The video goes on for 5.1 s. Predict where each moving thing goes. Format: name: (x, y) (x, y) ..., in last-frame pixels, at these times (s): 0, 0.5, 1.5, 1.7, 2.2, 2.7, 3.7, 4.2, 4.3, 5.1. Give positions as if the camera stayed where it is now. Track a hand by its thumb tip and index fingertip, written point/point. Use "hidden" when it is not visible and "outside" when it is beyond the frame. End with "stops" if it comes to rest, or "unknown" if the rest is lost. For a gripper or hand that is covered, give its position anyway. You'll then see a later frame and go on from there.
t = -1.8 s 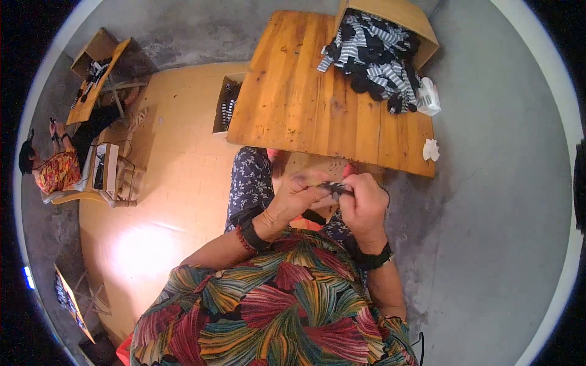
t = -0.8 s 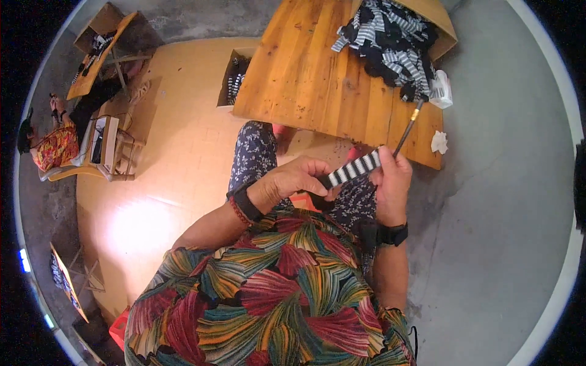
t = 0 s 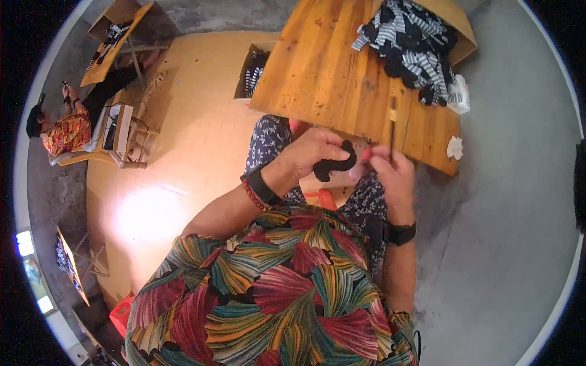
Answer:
black chopstick with gold band: (392, 135) (380, 133) (389, 121) (385, 125) (377, 124) (362, 148) (339, 159) (339, 159) hidden hidden
black and white striped fabric piece: (337, 164) (339, 175) (329, 150) (328, 148) (336, 156) (300, 117) (297, 107) (306, 111) (318, 117) (324, 128)
left hand: (346, 155)/(347, 155) (341, 167)/(344, 159) (339, 155)/(344, 150) (336, 156)/(338, 152) (338, 168)/(344, 163) (308, 118)/(315, 115) (310, 113)/(314, 101) (328, 124)/(327, 106) (341, 138)/(337, 114) (328, 108)/(327, 110)
right hand: (377, 156)/(375, 157) (362, 154)/(361, 154) (369, 137)/(358, 140) (365, 144)/(360, 144) (361, 139)/(358, 141) (367, 161)/(362, 170) (350, 176)/(346, 180) (345, 172)/(338, 179) (343, 165)/(336, 174) (342, 165)/(339, 175)

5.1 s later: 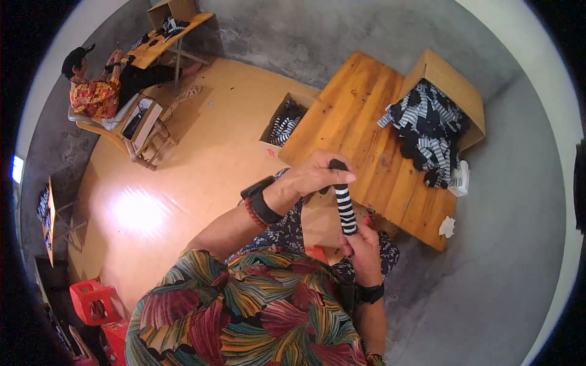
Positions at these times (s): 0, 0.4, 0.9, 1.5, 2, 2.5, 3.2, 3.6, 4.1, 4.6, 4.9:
black chopstick with gold band: hidden hidden hidden hidden hidden hidden hidden (351, 231) (401, 210) (434, 189) (428, 176)
black and white striped fabric piece: (342, 194) (346, 205) (352, 202) (358, 205) (351, 200) (355, 207) (332, 209) (277, 158) hidden hidden hidden
left hand: (352, 179)/(350, 180) (355, 190)/(349, 194) (354, 189)/(361, 183) (369, 181)/(361, 188) (353, 171)/(354, 183) (362, 179)/(356, 197) (331, 196)/(332, 196) (267, 130)/(272, 146) (269, 126)/(269, 128) (236, 178)/(235, 180) (250, 165)/(249, 165)
right hand: (349, 228)/(344, 236) (351, 246)/(353, 256) (359, 237)/(353, 238) (363, 238)/(358, 247) (356, 235)/(349, 244) (373, 238)/(374, 242) (348, 238)/(346, 244) (364, 249)/(365, 253) (398, 227)/(392, 235) (423, 197)/(428, 200) (424, 182)/(430, 184)

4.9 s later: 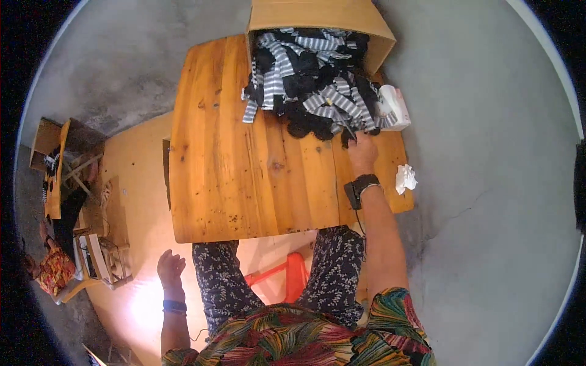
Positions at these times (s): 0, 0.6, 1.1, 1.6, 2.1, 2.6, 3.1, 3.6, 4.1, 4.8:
black chopstick with gold band: (348, 129) (356, 140) (285, 180) (233, 232) (243, 222) (236, 231) (235, 234) (237, 234) (238, 238) (250, 230)
black and white striped fabric piece: hidden (320, 195) (280, 256) (242, 251) (236, 262) (235, 254) (246, 264) (247, 267) (245, 263) (249, 270)
black and white striped fabric piece: hidden (340, 165) (297, 193) stops
left hand: (170, 255)/(171, 251) (286, 244)/(279, 215) (265, 278)/(269, 268) (246, 258)/(249, 251) (233, 267)/(239, 258) (229, 260)/(241, 257) (242, 264)/(248, 256) (246, 272)/(250, 261) (241, 265)/(243, 263) (238, 270)/(242, 266)
right hand: (347, 139)/(356, 136) (345, 182)/(334, 175) (292, 233)/(279, 223) (251, 257)/(250, 253) (247, 262)/(247, 258) (244, 267)/(247, 259) (250, 267)/(249, 264) (252, 268)/(250, 269) (246, 273)/(250, 272) (257, 265)/(257, 268)

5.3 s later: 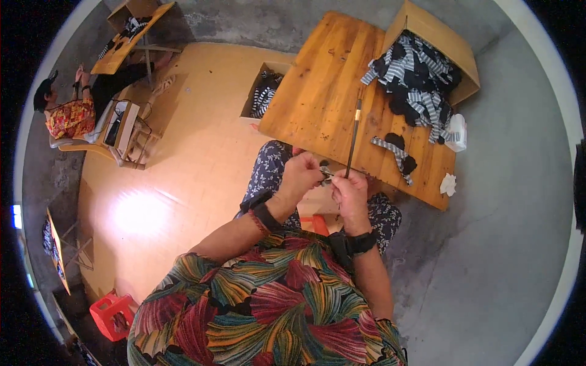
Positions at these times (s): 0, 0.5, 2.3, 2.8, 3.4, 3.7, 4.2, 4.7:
black chopstick with gold band: (353, 140) (342, 145) (357, 146) (348, 144) (340, 148) (352, 143) (336, 153) (344, 135)
black and white striped fabric piece: (326, 173) (323, 162) (342, 183) (343, 168) (341, 180) (341, 165) (334, 168) (331, 171)
left hand: (324, 172)/(320, 170) (327, 170)/(328, 170) (339, 169)/(342, 166) (337, 168)/(340, 163) (333, 192)/(338, 188) (333, 172)/(335, 168) (325, 175)/(330, 171) (322, 166)/(329, 162)
right hand: (337, 178)/(336, 179) (331, 177)/(335, 177) (347, 177)/(345, 177) (349, 170)/(352, 167) (347, 177)/(346, 179) (344, 179)/(340, 180) (331, 186)/(332, 184) (336, 170)/(334, 170)

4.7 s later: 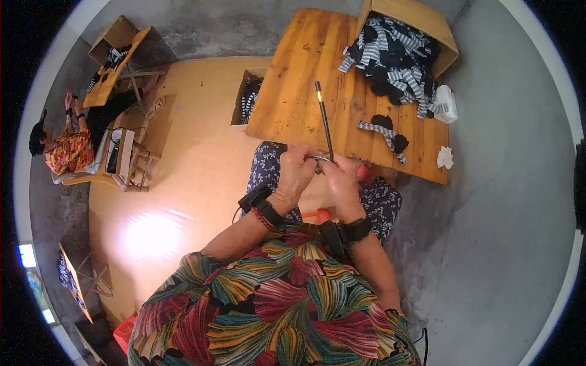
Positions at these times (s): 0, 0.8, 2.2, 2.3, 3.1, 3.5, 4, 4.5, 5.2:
black chopstick with gold band: (325, 124) (309, 131) (347, 129) (349, 129) (349, 138) (332, 138) (327, 148) (346, 146) (371, 152)
black and white striped fabric piece: (320, 161) (315, 159) (328, 169) (329, 170) (332, 172) (332, 169) (332, 181) stops
left hand: (310, 158)/(316, 153) (307, 158)/(313, 153) (323, 170)/(329, 162) (324, 171)/(330, 162) (327, 173)/(333, 167) (327, 174)/(333, 170) (322, 177)/(330, 173) (324, 180)/(329, 174) (330, 179)/(338, 171)
right hand: (324, 160)/(322, 160) (320, 165)/(321, 161) (339, 170)/(337, 165) (340, 171)/(338, 166) (341, 177)/(343, 164) (344, 175)/(342, 166) (341, 186)/(335, 179) (338, 184)/(341, 171) (350, 172)/(350, 164)

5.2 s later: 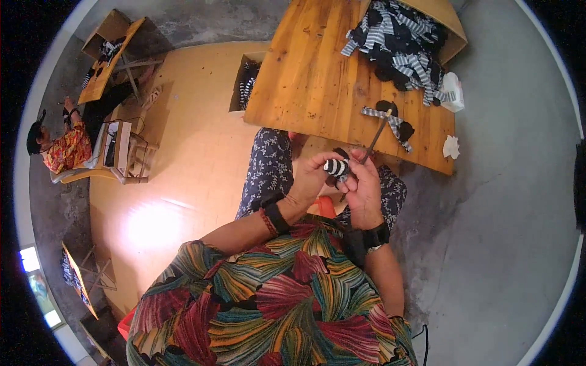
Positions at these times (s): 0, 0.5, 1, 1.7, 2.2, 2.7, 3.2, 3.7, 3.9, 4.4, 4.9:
black chopstick with gold band: (375, 139) (366, 123) (341, 155) (334, 161) (333, 162) (330, 149) (339, 157) (337, 158) (335, 155) (336, 159) (338, 162)
black and white striped fabric piece: (336, 167) (331, 153) (308, 130) (307, 132) (310, 133) (306, 116) (297, 111) (300, 111) (305, 115) (316, 125) (313, 121)
left hand: (332, 167)/(341, 159) (322, 137)/(336, 143) (283, 99)/(303, 112) (294, 103)/(306, 114) (314, 113)/(318, 126) (304, 98)/(313, 99) (297, 92)/(306, 91) (303, 93)/(312, 91) (315, 103)/(319, 97) (344, 138)/(345, 126) (312, 100)/(314, 97)
right hand: (353, 160)/(353, 152) (350, 149)/(347, 143) (357, 181)/(355, 182) (353, 186)/(352, 188) (341, 177)/(339, 181) (337, 161)/(331, 170) (360, 187)/(363, 195) (356, 187)/(360, 195) (351, 182)/(353, 190) (337, 165)/(332, 175) (342, 172)/(340, 183)

